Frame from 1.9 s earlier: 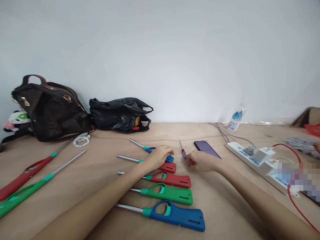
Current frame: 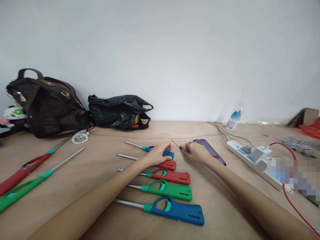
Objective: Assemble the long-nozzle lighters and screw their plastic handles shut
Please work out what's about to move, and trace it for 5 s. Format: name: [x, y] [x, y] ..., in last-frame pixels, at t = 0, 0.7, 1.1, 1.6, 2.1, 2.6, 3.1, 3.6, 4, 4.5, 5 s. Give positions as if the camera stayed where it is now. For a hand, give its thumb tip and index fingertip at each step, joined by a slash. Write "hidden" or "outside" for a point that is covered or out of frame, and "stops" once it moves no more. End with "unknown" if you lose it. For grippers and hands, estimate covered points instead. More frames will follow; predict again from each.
small screwdriver: [181, 147] [181, 141] [181, 141] [180, 142] [173, 139] [176, 140] [177, 141] [176, 141] [177, 143] [172, 146] [173, 142]
right hand: [185, 150]/[188, 152] [187, 134]/[188, 134] [187, 135]/[186, 135] [185, 135]/[184, 135] [171, 135]/[170, 133] [173, 131]/[178, 136] [174, 135]/[173, 136] [174, 138]/[177, 139] [175, 141]/[179, 140] [168, 140]/[169, 139] [172, 138]/[169, 138]

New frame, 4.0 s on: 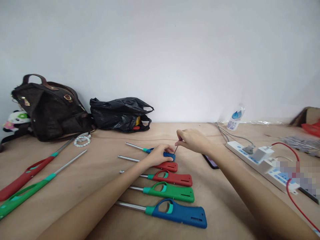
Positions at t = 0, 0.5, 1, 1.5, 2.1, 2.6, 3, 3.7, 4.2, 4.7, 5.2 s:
right hand: [176, 143]/[180, 142] [169, 141]/[170, 140] [173, 139]/[170, 140] [171, 141]/[171, 139] [173, 140]/[171, 141] [171, 142]/[172, 141] [172, 140]/[175, 140] [173, 141]/[175, 141] [173, 140]/[174, 143] [175, 144]/[172, 145] [174, 140]/[172, 143]

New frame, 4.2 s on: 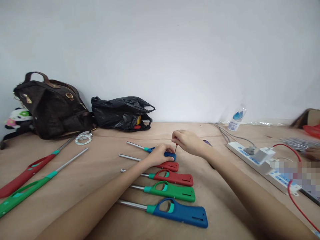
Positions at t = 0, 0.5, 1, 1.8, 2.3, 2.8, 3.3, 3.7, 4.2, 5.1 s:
small screwdriver: [177, 145] [176, 144] [176, 144] [178, 145] [178, 145] [177, 145] [177, 145] [176, 145] [175, 144] [189, 153]
right hand: [175, 140]/[175, 142] [176, 144]/[173, 144] [175, 139]/[174, 142] [178, 141]/[179, 142] [175, 142]/[179, 140] [174, 142]/[177, 141] [174, 141]/[178, 140] [178, 144]/[174, 144] [172, 142]/[174, 141] [190, 153]/[190, 154]

